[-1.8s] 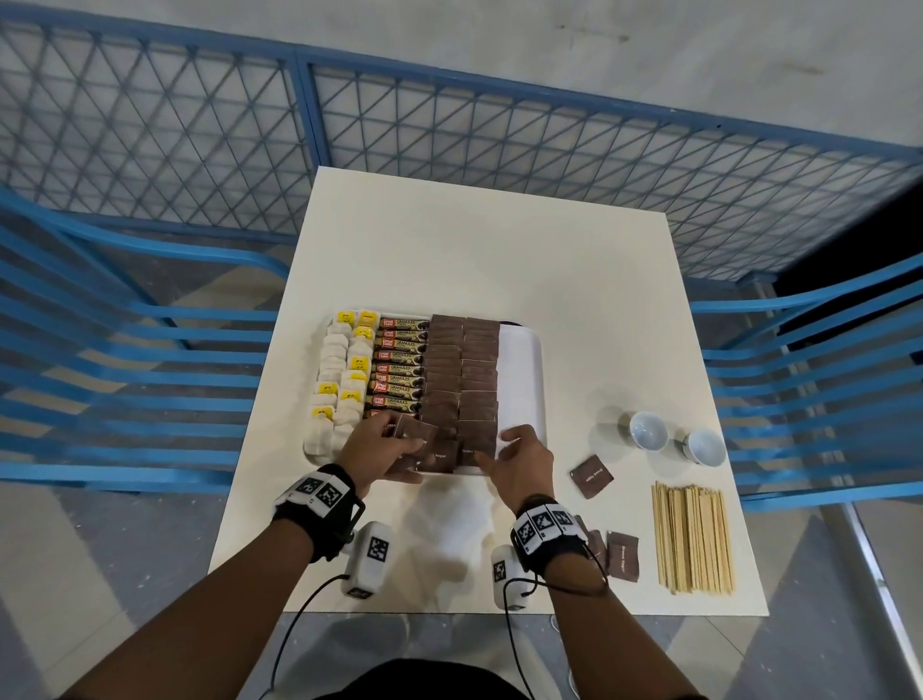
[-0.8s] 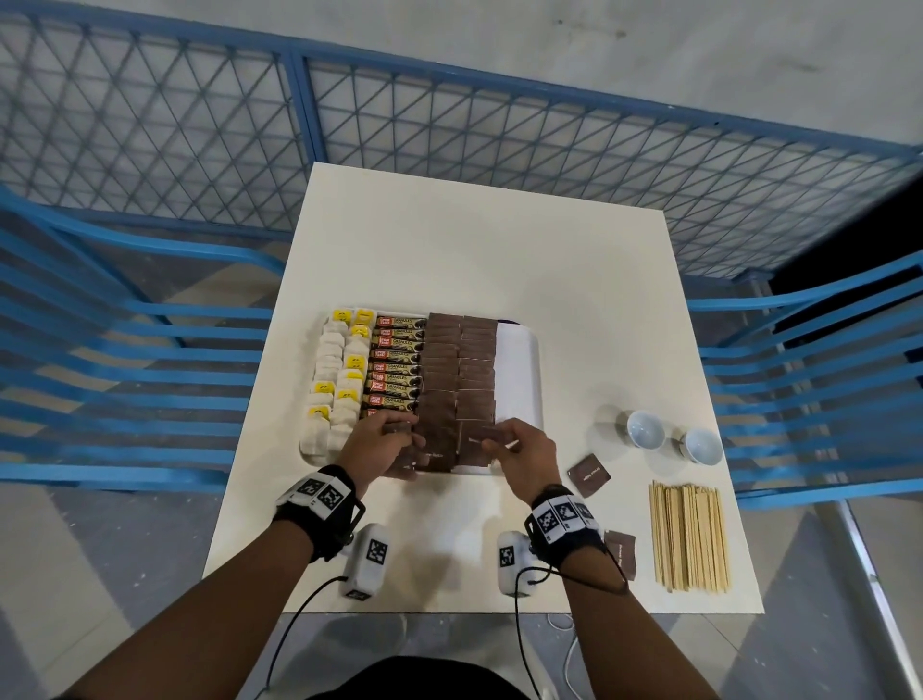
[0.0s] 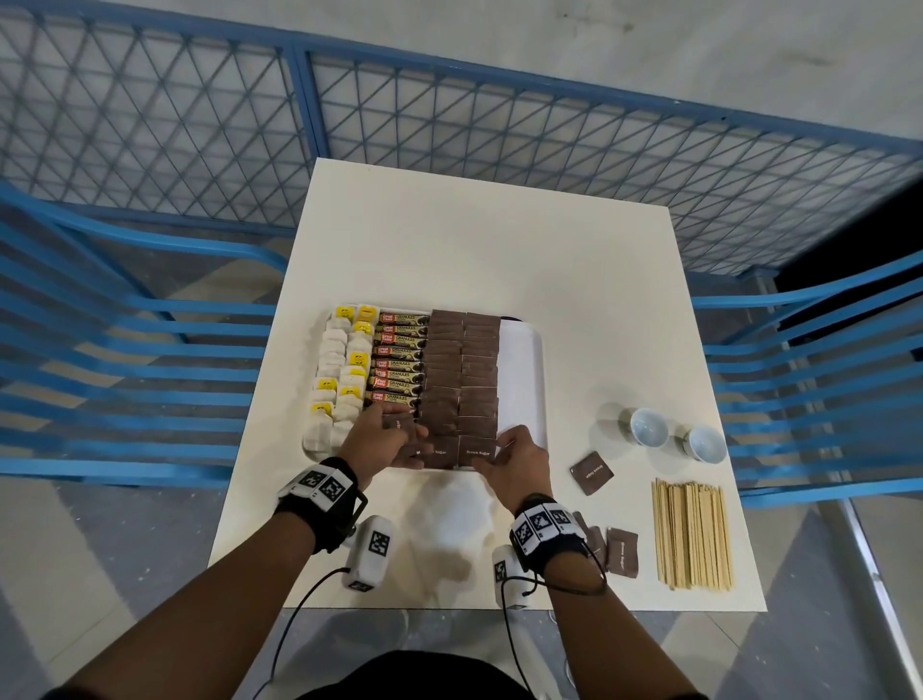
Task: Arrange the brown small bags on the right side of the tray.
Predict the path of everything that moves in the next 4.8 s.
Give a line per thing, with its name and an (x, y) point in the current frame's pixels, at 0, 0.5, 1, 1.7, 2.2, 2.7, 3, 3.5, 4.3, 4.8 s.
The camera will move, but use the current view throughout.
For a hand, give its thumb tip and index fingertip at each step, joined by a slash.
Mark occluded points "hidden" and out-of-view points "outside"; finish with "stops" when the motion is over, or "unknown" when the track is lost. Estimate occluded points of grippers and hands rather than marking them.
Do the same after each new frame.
brown sugar packet: (398, 423) (418, 425) (448, 423) (474, 430) (476, 454) stops
brown sugar packet: (622, 553) (622, 553) (622, 553) (622, 553) (622, 553) (622, 553) (622, 553) (624, 554) (627, 556) (642, 523)
small stack of brown sugar packets: (591, 537) (591, 537) (591, 537) (591, 537) (591, 537) (591, 537) (591, 537) (594, 539) (626, 565) (627, 561)
left hand: (406, 439)/(408, 413) (425, 431)/(431, 424) (437, 436)/(434, 422) (422, 427)/(426, 418) (409, 424)/(421, 419) (407, 422)/(419, 417) (419, 420)/(431, 416) (557, 509)/(565, 498) (589, 551)/(603, 532) (592, 540)/(601, 532)
right hand: (475, 461)/(498, 445) (487, 443)/(502, 431) (447, 441)/(458, 440) (483, 441)/(489, 434) (476, 461)/(494, 458) (482, 455)/(489, 456) (487, 452)/(496, 447) (603, 515)/(593, 509) (628, 549)/(624, 535) (641, 519)/(640, 504)

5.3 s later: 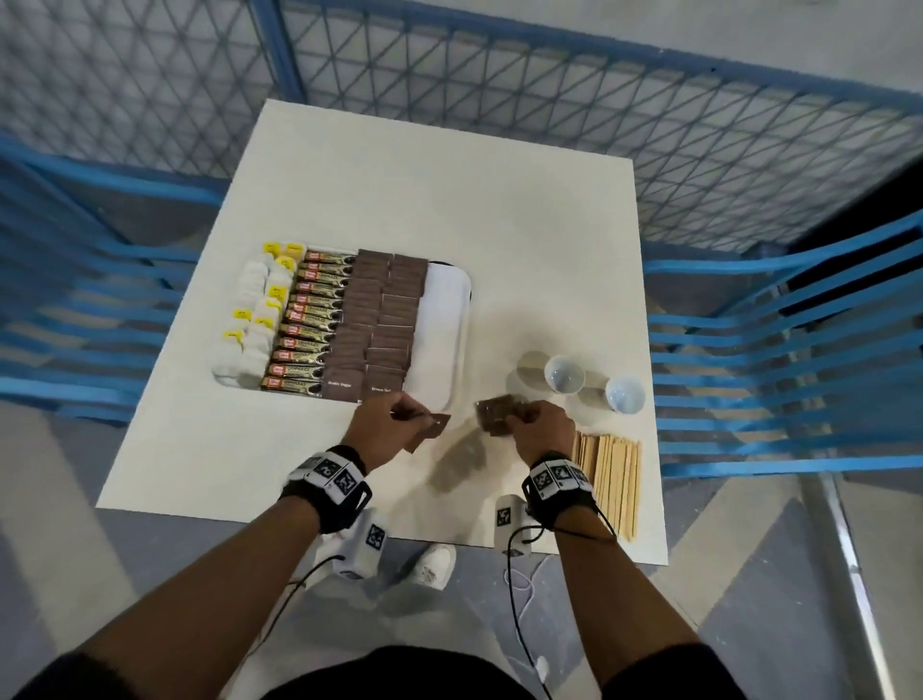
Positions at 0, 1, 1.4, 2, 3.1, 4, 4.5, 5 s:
brown sugar packet: (495, 411) (386, 375) (356, 369) (355, 354) hidden hidden hidden hidden
brown sugar packet: (498, 421) (373, 384) (336, 376) (314, 356) (312, 361) hidden hidden hidden
small stack of brown sugar packets: (425, 429) (335, 379) (306, 375) (309, 362) (307, 367) (276, 366) (275, 364) (287, 363)
left hand: (427, 423)/(421, 420) (366, 377)/(373, 361) (330, 355)/(344, 347) (318, 349)/(315, 345) (310, 357)/(309, 350) (278, 368)/(287, 354) (285, 370)/(293, 356) (298, 361)/(297, 355)
right hand: (513, 417)/(522, 412) (379, 365)/(389, 357) (368, 355)/(355, 340) (363, 354)/(367, 347) (365, 362)/(371, 360) (340, 377)/(344, 373) (340, 381)/(353, 370) (312, 358)/(313, 357)

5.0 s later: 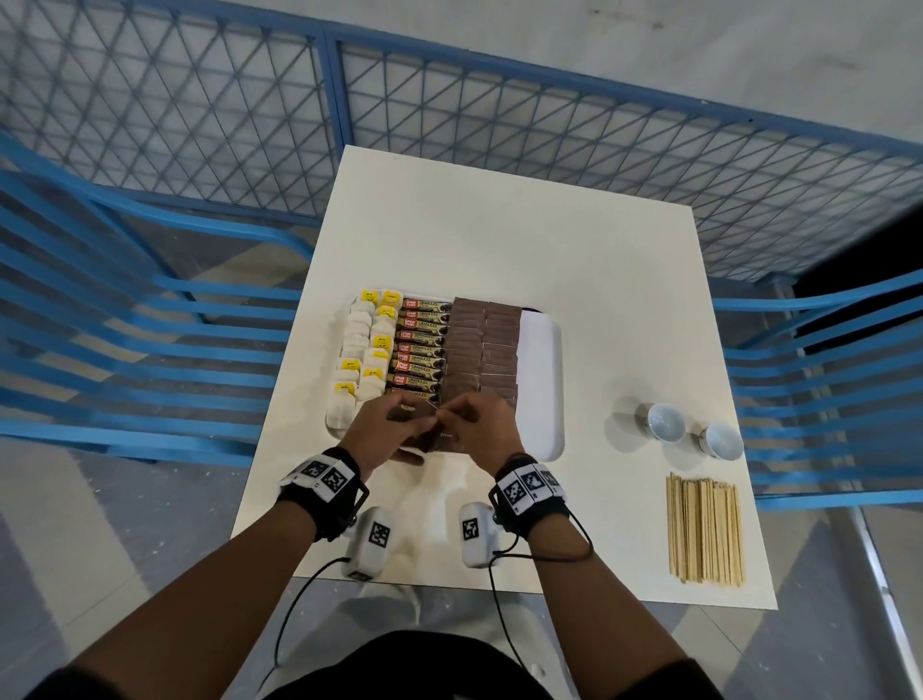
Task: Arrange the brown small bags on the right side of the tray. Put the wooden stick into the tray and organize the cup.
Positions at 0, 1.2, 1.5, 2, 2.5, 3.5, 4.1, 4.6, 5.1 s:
small stack of brown sugar packets: (424, 421) (403, 413) (404, 412) (430, 409) (461, 398) (494, 409) stops
left hand: (432, 419)/(427, 411) (400, 419)/(408, 399) (400, 415)/(410, 398) (427, 397)/(425, 393) (451, 381)/(455, 379) (456, 399)/(460, 400) (452, 398)/(458, 399) (507, 429)/(513, 430) (666, 508)/(658, 508)
right hand: (441, 414)/(441, 413) (465, 409)/(472, 408) (464, 408)/(471, 412) (445, 400)/(450, 395) (474, 391)/(479, 386) (508, 401)/(511, 403) (504, 405)/(520, 398) (555, 450)/(554, 447) (732, 520)/(748, 516)

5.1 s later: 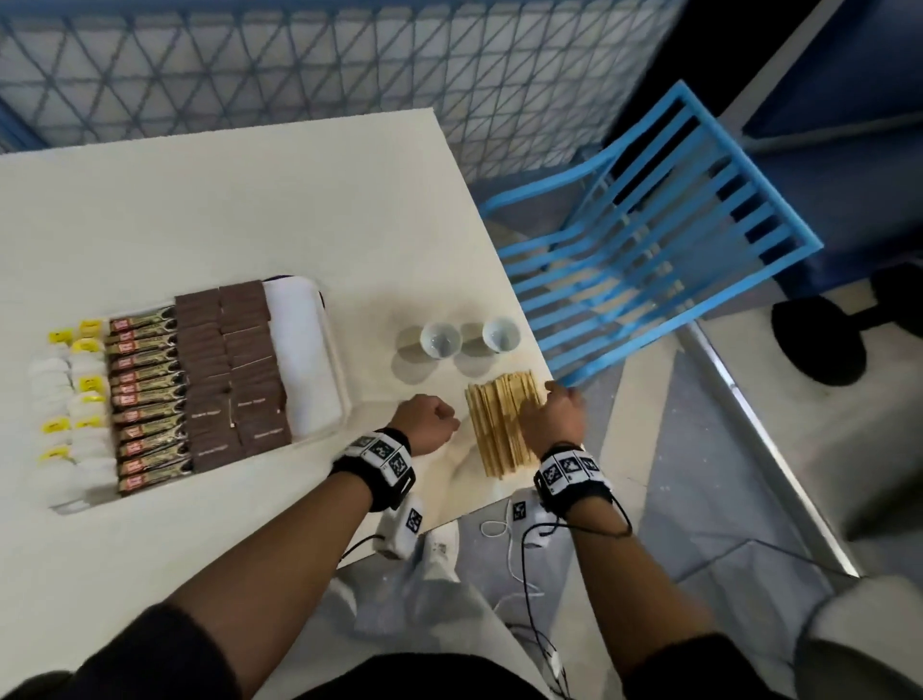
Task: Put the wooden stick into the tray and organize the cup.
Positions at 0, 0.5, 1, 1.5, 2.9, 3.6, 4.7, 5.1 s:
bundle of wooden sticks: (505, 421) (495, 400) (482, 412) (479, 418) (439, 346) (286, 390) (227, 392) (294, 339)
left hand: (459, 423)/(456, 425) (501, 404)/(489, 417) (484, 413)/(481, 418) (481, 416)/(479, 419) (450, 365)/(467, 352) (353, 329)/(354, 350) (204, 267)/(221, 321) (292, 327)/(299, 341)
right hand: (528, 404)/(545, 393) (489, 426)/(501, 412) (492, 426)/(490, 417) (482, 441)/(490, 431) (401, 339)/(412, 340) (253, 400)/(272, 404) (183, 408)/(182, 413) (288, 360)/(298, 352)

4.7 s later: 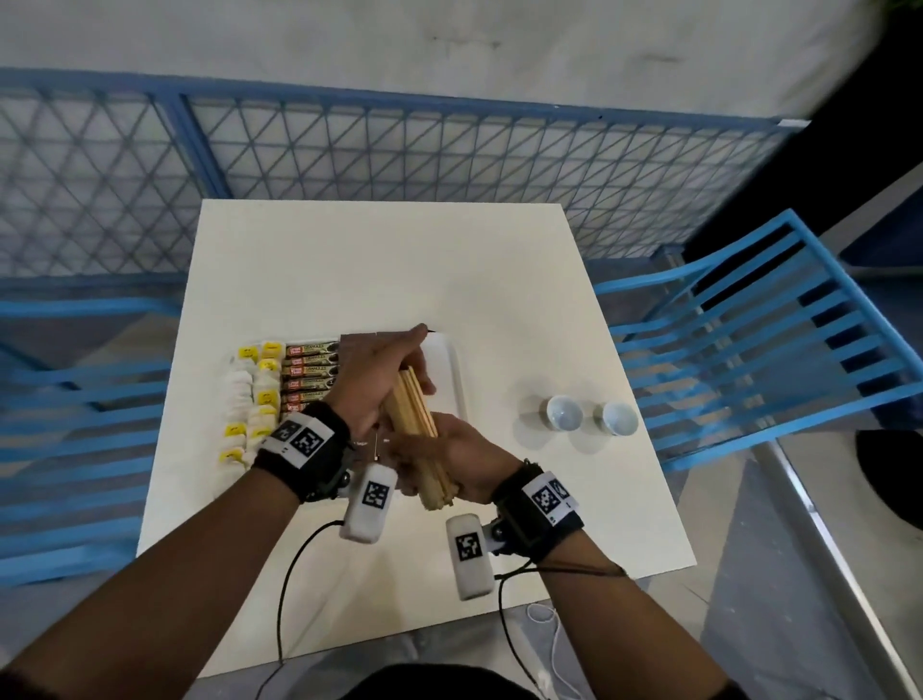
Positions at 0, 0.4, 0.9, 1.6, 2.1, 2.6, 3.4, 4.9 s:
white tray of sachets: (329, 404) (329, 404) (329, 404) (329, 404) (329, 404) (329, 404) (340, 408) (304, 298)
bundle of wooden sticks: (420, 434) (440, 398) (439, 405) (441, 415) (439, 415) (390, 296) stops
small pale blue cup: (561, 413) (561, 413) (561, 413) (561, 413) (561, 413) (561, 413) (561, 413) (527, 400)
small pale blue cup: (617, 419) (617, 419) (617, 419) (617, 419) (617, 419) (617, 419) (617, 419) (572, 402)
left hand: (427, 328)/(423, 372) (449, 381)/(447, 394) (437, 394)/(429, 400) (440, 397)/(428, 407) (422, 403)/(425, 408) (395, 421)/(397, 424) (284, 506)/(292, 498) (535, 402)/(533, 377)
right hand: (390, 442)/(386, 446) (436, 409)/(444, 403) (447, 406)/(451, 401) (459, 398)/(462, 410) (453, 406)/(462, 413) (446, 420)/(442, 422) (426, 482)/(422, 483) (568, 392)/(569, 375)

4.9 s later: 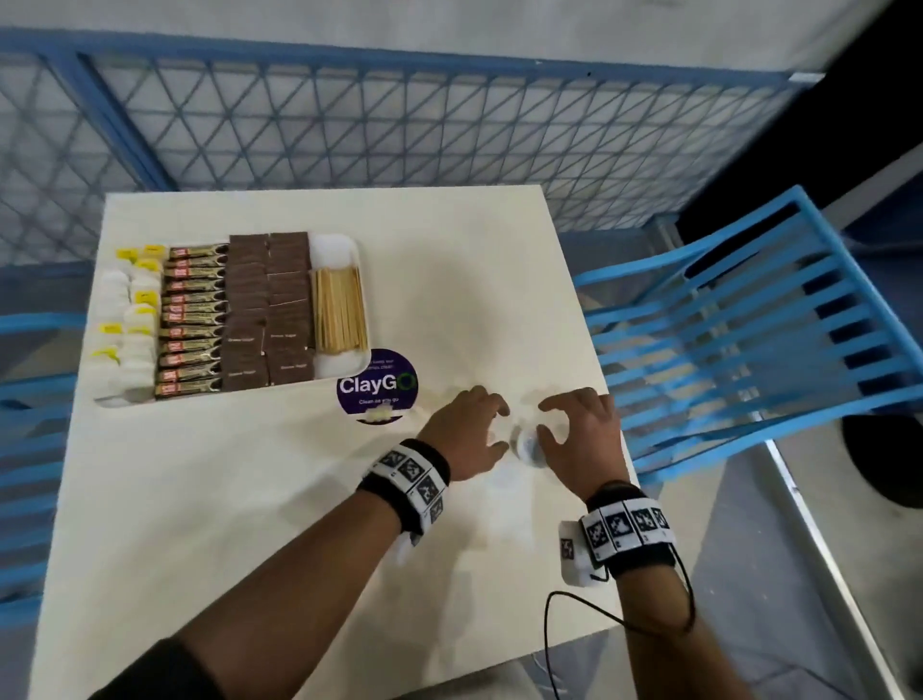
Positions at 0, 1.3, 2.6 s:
small pale blue cup: (499, 430) (344, 379) (403, 308)
small pale blue cup: (549, 434) (388, 266) (393, 268)
left hand: (504, 445)/(503, 413) (371, 393)/(338, 353) (346, 413)/(352, 403)
right hand: (542, 431)/(545, 410) (387, 279)/(393, 252) (419, 335)/(434, 309)

